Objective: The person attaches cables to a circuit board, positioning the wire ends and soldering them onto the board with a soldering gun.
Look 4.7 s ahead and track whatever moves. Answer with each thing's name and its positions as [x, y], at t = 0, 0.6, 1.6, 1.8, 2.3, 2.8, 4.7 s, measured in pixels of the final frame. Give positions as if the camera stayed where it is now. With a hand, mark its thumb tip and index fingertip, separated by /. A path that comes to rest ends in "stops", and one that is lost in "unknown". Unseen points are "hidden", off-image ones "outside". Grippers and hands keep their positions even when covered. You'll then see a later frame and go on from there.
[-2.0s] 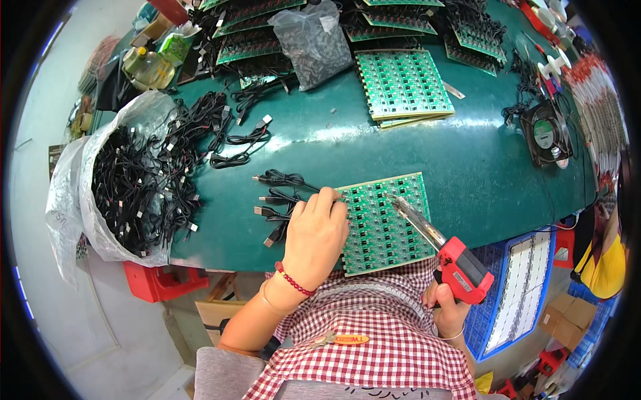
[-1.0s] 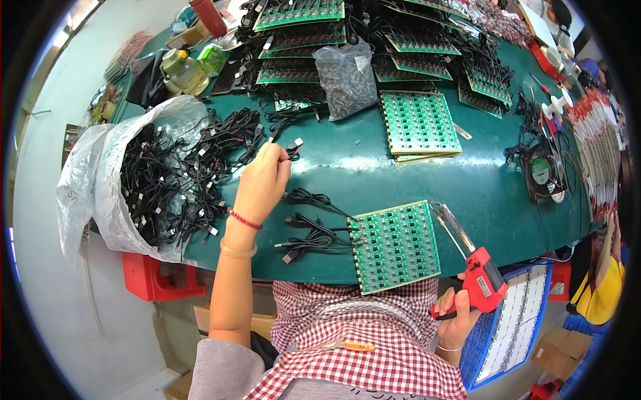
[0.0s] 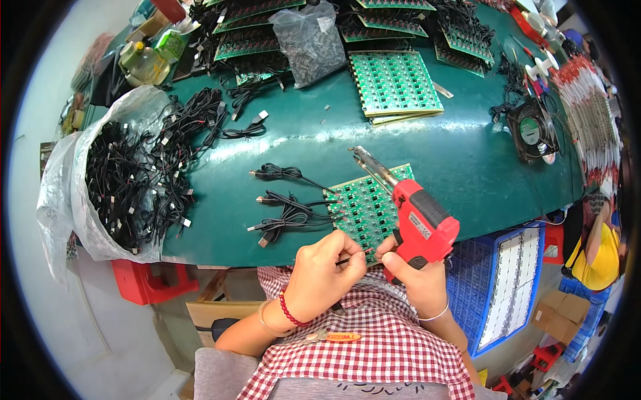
red soldering gun: [421, 218] [410, 216] [447, 244] [448, 266] [431, 276] [439, 277] [446, 275]
bundled black USB cable: [340, 264] [356, 263] hidden hidden hidden hidden hidden
left hand: [359, 255]/[352, 254] [360, 258]/[355, 259] [335, 226]/[331, 223] [335, 225]/[332, 220] [336, 222]/[333, 219] [336, 222]/[332, 219] [339, 228]/[338, 223]
right hand: [386, 254]/[386, 245] [377, 256]/[378, 250] [426, 267]/[422, 268] [429, 287]/[427, 286] [410, 296]/[415, 285] [416, 298]/[419, 291] [425, 296]/[425, 285]

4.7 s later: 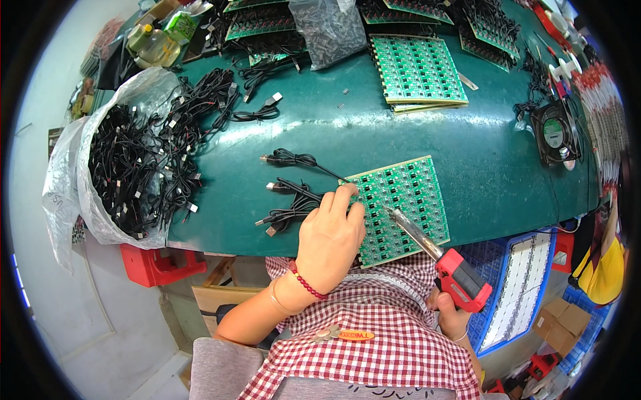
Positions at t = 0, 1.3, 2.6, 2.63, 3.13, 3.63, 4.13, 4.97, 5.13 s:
red soldering gun: [460, 277] [500, 261] [445, 227] [441, 227] [432, 232] [446, 228] [432, 229] [444, 226] [480, 244]
bundled black USB cable: [257, 113] [269, 111] [349, 262] [352, 265] [365, 265] [362, 270] [363, 275] [351, 271] [348, 253]
left hand: [354, 220]/[353, 215] [256, 119]/[262, 108] [373, 252]/[360, 256] [376, 260]/[364, 262] [380, 261]/[375, 261] [376, 268]/[369, 265] [375, 272]/[371, 269] [371, 267]/[369, 263] [358, 245]/[355, 243]
right hand: [436, 297]/[437, 285] [483, 276]/[477, 255] [404, 259]/[413, 235] [398, 259]/[403, 239] [395, 267]/[401, 251] [404, 259]/[413, 238] [393, 268]/[394, 265] [406, 262]/[413, 238] [453, 268]/[453, 236]

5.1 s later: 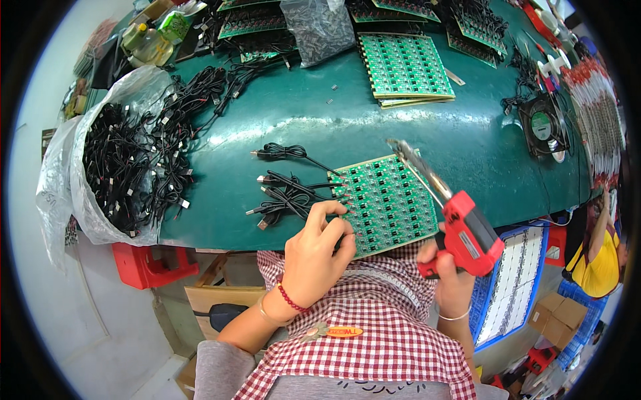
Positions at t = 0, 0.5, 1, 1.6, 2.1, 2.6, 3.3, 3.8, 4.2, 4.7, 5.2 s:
red soldering gun: [469, 232] [445, 274] [441, 276] [439, 276] [447, 277] [444, 281] [447, 283] [452, 284] [462, 274] [476, 267] [488, 257]
bundled black USB cable: [338, 245] hidden hidden hidden hidden hidden hidden hidden hidden [288, 228] [288, 228]
bundled black USB cable: hidden hidden hidden hidden hidden hidden hidden hidden hidden [240, 74] [247, 96]
left hand: [348, 238]/[344, 235] [342, 224]/[339, 223] [343, 222]/[340, 221] [344, 223]/[339, 222] [344, 223]/[339, 224] [344, 224]/[340, 225] [345, 225]/[341, 221] [344, 223]/[341, 222] [347, 223]/[344, 222] [315, 124]/[306, 120] [248, 100]/[244, 93]
right hand: [443, 257]/[442, 226] [427, 295]/[424, 296] [420, 297]/[420, 294] [419, 295]/[419, 291] [425, 297]/[422, 299] [423, 301]/[421, 301] [426, 302]/[421, 301] [425, 303]/[425, 302] [443, 289]/[432, 290] [460, 283]/[450, 267] [474, 271]/[467, 249]

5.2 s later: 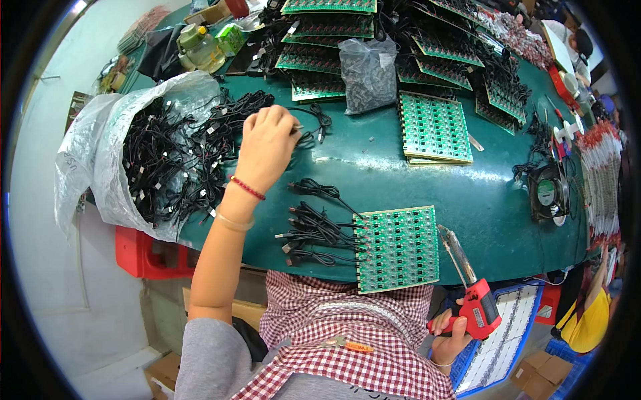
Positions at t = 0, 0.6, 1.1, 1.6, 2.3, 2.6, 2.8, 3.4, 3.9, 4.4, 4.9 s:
red soldering gun: [480, 307] [464, 258] [452, 263] [435, 264] [424, 270] [457, 293] [452, 315] [431, 327] [435, 328] [438, 331] [435, 334]
bundled black USB cable: [298, 130] [358, 264] [392, 294] [388, 300] [379, 293] [367, 265] stops
left hand: [296, 133]/[294, 125] [338, 243]/[342, 238] [384, 302]/[381, 294] [372, 305]/[378, 297] [371, 295]/[374, 290] [362, 264]/[364, 261] [357, 262]/[358, 261] [359, 266]/[360, 264] stops
right hand: [466, 317]/[463, 298] [421, 281]/[430, 252] [402, 288]/[420, 263] [395, 300]/[402, 280] [390, 299]/[390, 294] [432, 309]/[429, 301] [429, 330]/[426, 333] [406, 341]/[412, 334] [410, 343]/[414, 336] [412, 344]/[416, 337] [408, 347]/[413, 340]

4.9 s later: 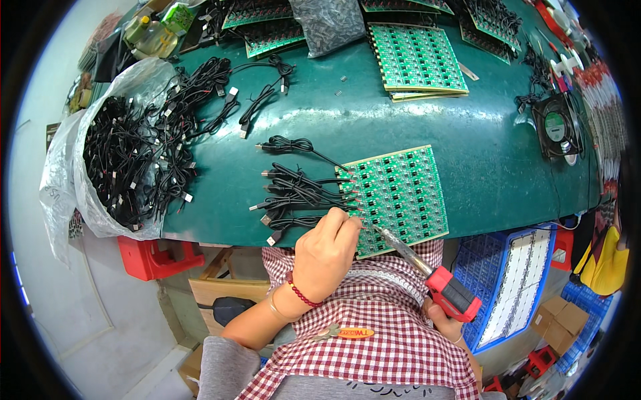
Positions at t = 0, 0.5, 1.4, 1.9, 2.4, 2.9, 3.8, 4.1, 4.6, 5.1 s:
red soldering gun: [451, 293] [469, 283] [464, 231] [430, 242] [438, 235] [430, 233] [463, 278] [450, 287] stops
bundled black USB cable: [360, 227] hidden hidden [284, 239] stops
bundled black USB cable: [256, 107] [256, 107] [356, 264] [358, 281] [371, 267] [376, 262] hidden hidden hidden hidden
left hand: [356, 230]/[357, 224] [346, 217]/[349, 214] [368, 254]/[358, 264] [371, 269]/[361, 277] [380, 265]/[375, 265] [379, 261]/[372, 258] [352, 231]/[352, 225] stops
right hand: [422, 310]/[428, 301] [444, 301]/[439, 298] [417, 257]/[427, 229] [397, 260]/[414, 234] [395, 269]/[400, 254] [397, 263]/[402, 250] [438, 298]/[440, 288] [427, 306]/[431, 293] [421, 308]/[429, 294] [426, 309]/[430, 298]

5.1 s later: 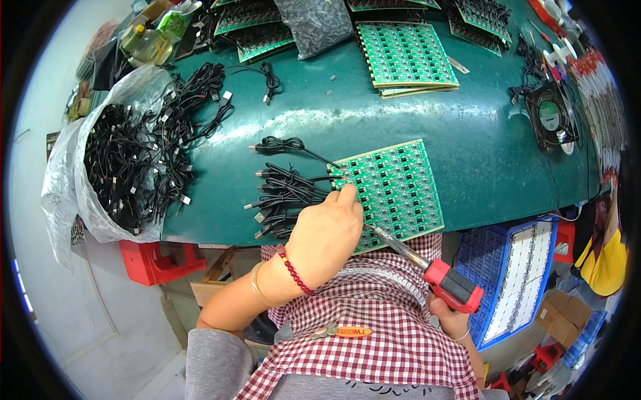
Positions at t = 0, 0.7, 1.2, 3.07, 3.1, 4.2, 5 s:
red soldering gun: [451, 284] [446, 289] [449, 291] [449, 224] [441, 224] [386, 201] [428, 210]
bundled black USB cable: [217, 118] [217, 118] [217, 118] [329, 244] [320, 243] hidden [357, 264]
right hand: [425, 305]/[429, 294] [423, 308]/[427, 297] [424, 309]/[428, 296] [402, 249]/[407, 221] [404, 246]/[410, 217] [357, 253]/[372, 208] [384, 257]/[394, 229]

